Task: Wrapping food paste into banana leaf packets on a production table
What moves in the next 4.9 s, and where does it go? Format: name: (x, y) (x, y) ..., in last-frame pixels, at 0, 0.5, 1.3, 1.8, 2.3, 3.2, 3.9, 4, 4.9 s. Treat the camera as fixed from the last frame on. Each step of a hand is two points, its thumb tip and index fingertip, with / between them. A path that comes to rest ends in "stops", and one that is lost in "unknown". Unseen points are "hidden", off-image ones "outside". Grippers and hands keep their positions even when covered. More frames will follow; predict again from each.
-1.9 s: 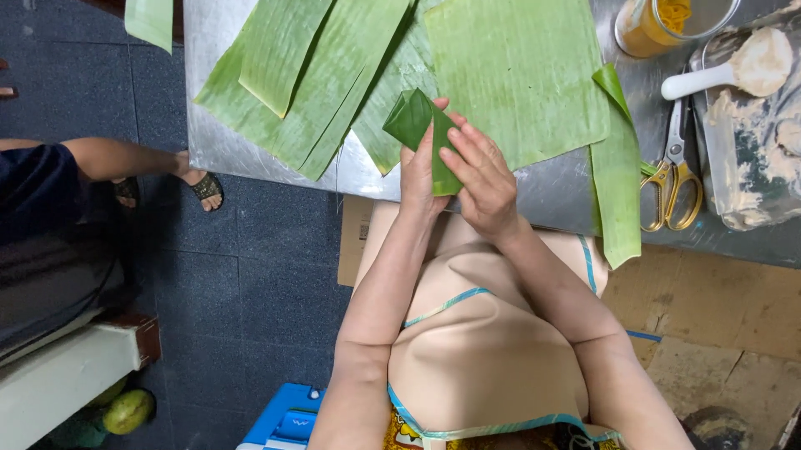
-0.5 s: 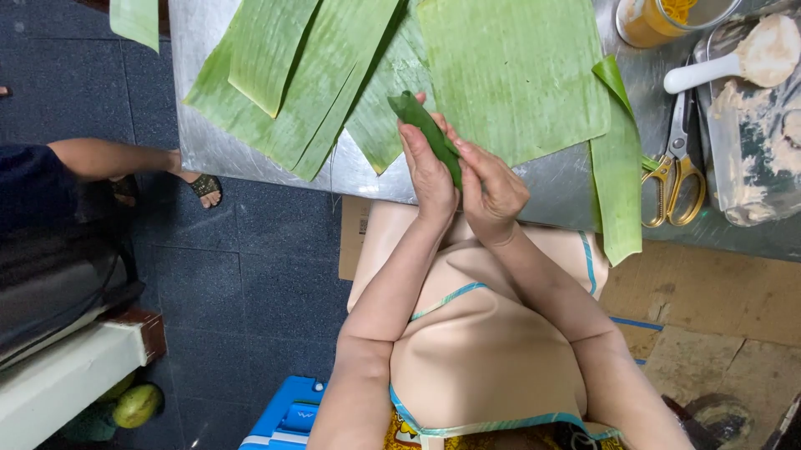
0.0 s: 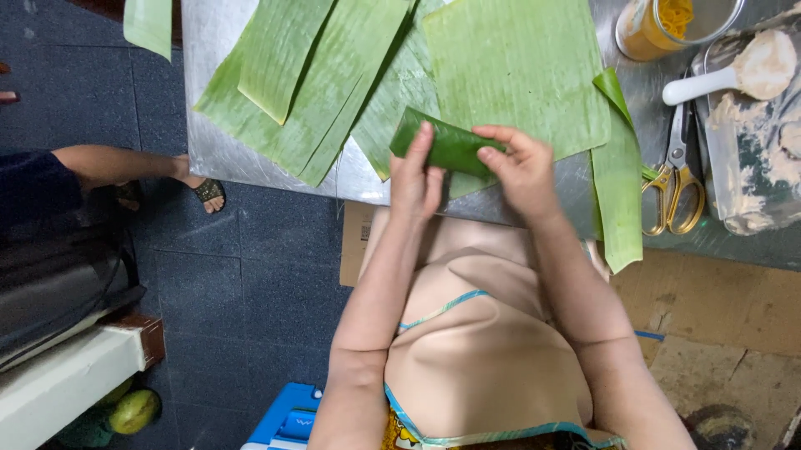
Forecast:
folded banana leaf packet: (448, 145) (468, 147) (454, 160) (476, 133) (476, 131) (511, 176) (492, 201) (504, 212) (495, 190)
left hand: (431, 130)/(420, 114) (452, 164)/(451, 140) (457, 164)/(443, 147) (460, 164)/(450, 127) (463, 163)/(449, 133) (461, 183)/(450, 143) (469, 215)/(495, 179) (470, 217)/(500, 187) (465, 206)/(487, 177)
right hand: (483, 152)/(481, 128) (480, 117)/(472, 115) (424, 112)/(428, 68) (513, 108)/(518, 81) (499, 159)/(513, 140) (492, 203)/(487, 152) (589, 186)/(578, 144) (573, 194)/(539, 165) (538, 199)/(552, 134)

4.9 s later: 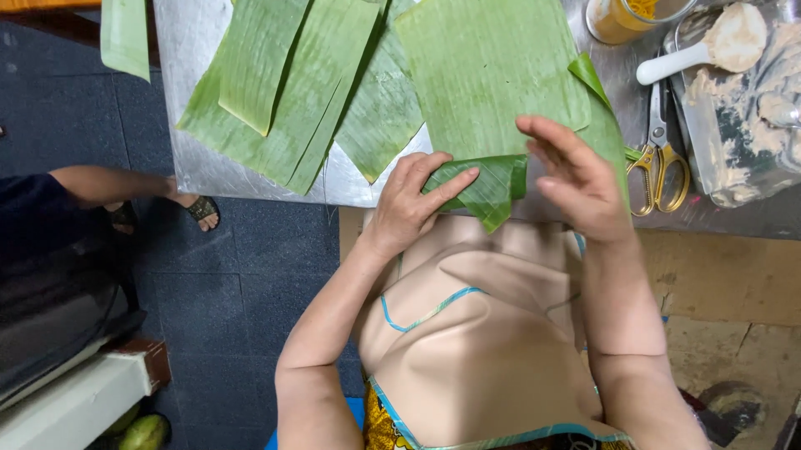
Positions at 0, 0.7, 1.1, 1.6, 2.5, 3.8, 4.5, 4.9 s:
folded banana leaf packet: (481, 185) (471, 193) (478, 190) (480, 190) (458, 178) (427, 129) (429, 138) (426, 129)
left hand: (452, 203)/(472, 172) (456, 202)/(474, 171) (458, 203)/(477, 172) (458, 202)/(476, 166) (448, 196)/(460, 166) (416, 126)/(420, 119) (418, 134)/(416, 124) (415, 127)/(418, 113)
right hand: (524, 190)/(532, 125) (487, 203)/(482, 167) (492, 206)/(485, 168) (495, 213)/(487, 164) (490, 182)/(479, 165) outside (642, 2)/(640, 4) outside

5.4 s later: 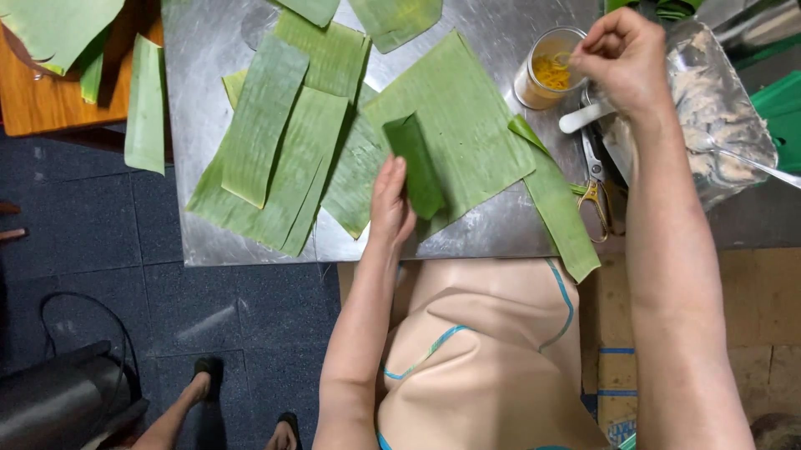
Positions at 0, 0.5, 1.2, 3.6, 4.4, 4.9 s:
folded banana leaf packet: (416, 166) (446, 156) (426, 210) hidden hidden hidden
curled light green leaf strip: (557, 200) (557, 200) (557, 200) (557, 200) (556, 203) (341, 139)
yellow rubber band: (563, 60) (471, 151) hidden hidden hidden hidden
left hand: (401, 163)/(404, 148) (430, 151)/(438, 139) (413, 200)/(423, 183) (173, 385)/(159, 372) (343, 329)/(348, 324) (343, 316)/(345, 309)
right hand: (568, 59)/(583, 43) (473, 151)/(477, 140) (507, 136)/(502, 148) (717, 284)/(730, 278) (577, 206)/(584, 192) (340, 141)/(342, 143)

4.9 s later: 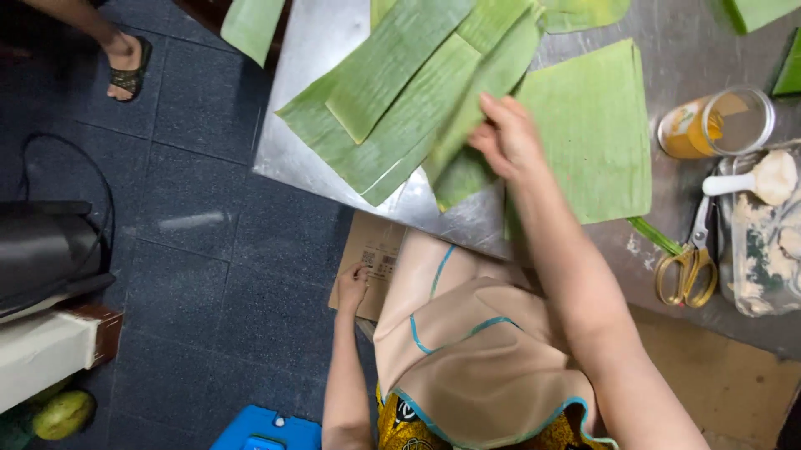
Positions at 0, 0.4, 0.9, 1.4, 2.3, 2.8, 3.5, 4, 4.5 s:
curled light green leaf strip: (482, 100) (394, 52) (469, 164) (546, 300) (541, 302) (547, 309) (569, 246) (599, 254) (565, 236)
dark green leaf strip: (398, 63) (398, 63) (441, 130) (519, 249) (512, 288) (494, 263) (540, 192) (581, 198) (511, 195)
large square banana leaf sheet: (583, 135) (583, 135) (583, 135) (583, 135) (583, 135) (583, 135) (583, 135) (582, 136) (523, 157)
left hand: (363, 269)/(365, 263) (335, 279)/(337, 272) (455, 193)/(445, 169) (514, 218)/(528, 214) (512, 254)/(515, 251) (479, 232)/(483, 231) (520, 97)/(518, 80) (525, 90)/(527, 94) (464, 232)/(437, 207)
right hand: (477, 102)/(474, 104) (399, 58)/(421, 63) (479, 192)/(497, 146) (553, 225)/(545, 216) (528, 247)/(518, 253) (524, 263)/(522, 269) (573, 218)/(577, 224) (610, 227)/(614, 228) (561, 200)/(560, 193)

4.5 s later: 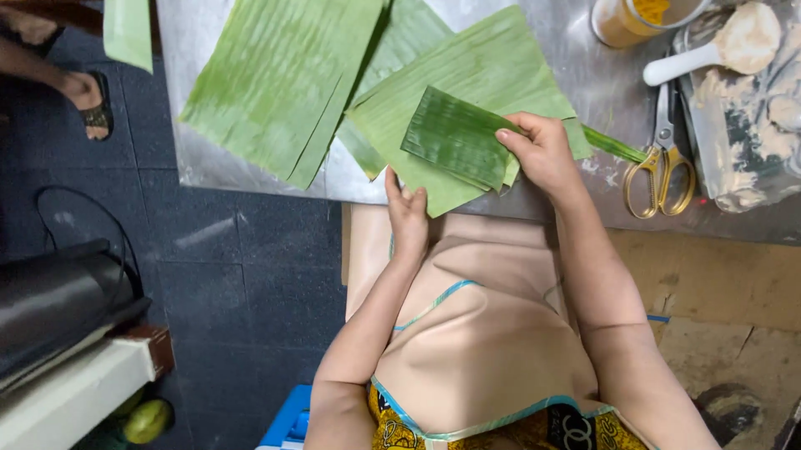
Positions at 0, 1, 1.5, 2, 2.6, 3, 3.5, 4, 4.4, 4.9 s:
curled light green leaf strip: (509, 172) (501, 182) (497, 183) (524, 147) (292, 78) stops
dark green leaf strip: (457, 139) (461, 153) (460, 153) (460, 152) (462, 152) (463, 149) (454, 143) (420, 130) stops
large square banana leaf sheet: (457, 94) (466, 81) stops
small leaf piece with paste: hidden hidden hidden hidden hidden outside (460, 57) (473, 149) (475, 156) (470, 162)
left hand: (416, 191)/(385, 171) (446, 176)/(452, 148) (443, 167)/(444, 137) (443, 167)/(442, 137) (442, 168)/(437, 140) (444, 169)/(440, 142) (442, 162)/(437, 137) (414, 176)/(403, 135) (427, 191)/(440, 177) (414, 194)/(440, 177)
right hand: (501, 133)/(497, 125) (507, 169)/(507, 135) (506, 173)/(508, 159) (573, 146)/(573, 138) outside outside (486, 124)/(476, 92) (471, 207)/(464, 192) (574, 202)/(571, 190) outside

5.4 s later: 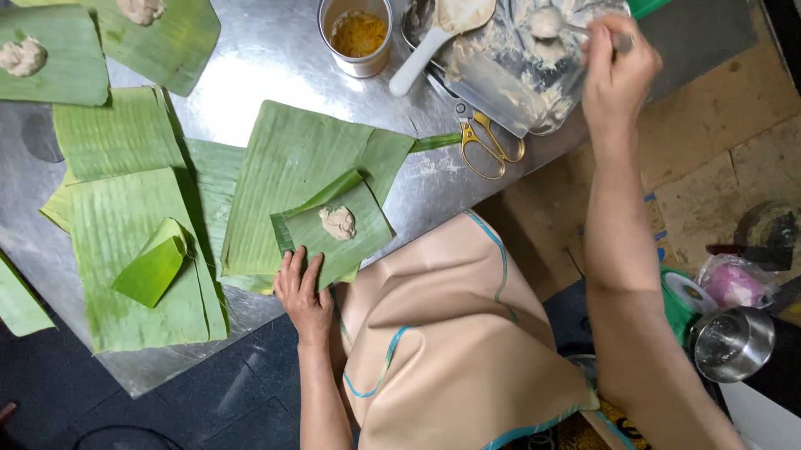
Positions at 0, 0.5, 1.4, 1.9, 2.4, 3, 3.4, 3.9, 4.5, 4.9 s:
small leaf piece with paste: (335, 226) (334, 226) (334, 227) (326, 233) (331, 219) (348, 211) (348, 221) (349, 221) (334, 210) (330, 216)
metal spoon: (578, 29) (547, 83) (558, 56) (549, 104) (419, 205) (362, 200) (372, 217) (378, 206) (364, 188) (365, 193)
left hand: (315, 287)/(319, 254) (313, 275)/(319, 256) (311, 282)/(309, 256) (295, 247)/(265, 208) (296, 197)/(297, 204) (296, 204)/(305, 191) (306, 207)/(317, 194) (310, 202)/(321, 190) (293, 194)/(305, 181) (295, 185)/(293, 190)
right hand: (608, 29)/(595, 27) (558, 99)/(550, 94) (562, 62)/(555, 50) (587, 130)/(577, 114) (457, 214)/(453, 207) (396, 207)/(382, 204) (390, 212)/(381, 218) (394, 197)/(385, 205) (400, 188)/(379, 192) (395, 177)/(380, 191)

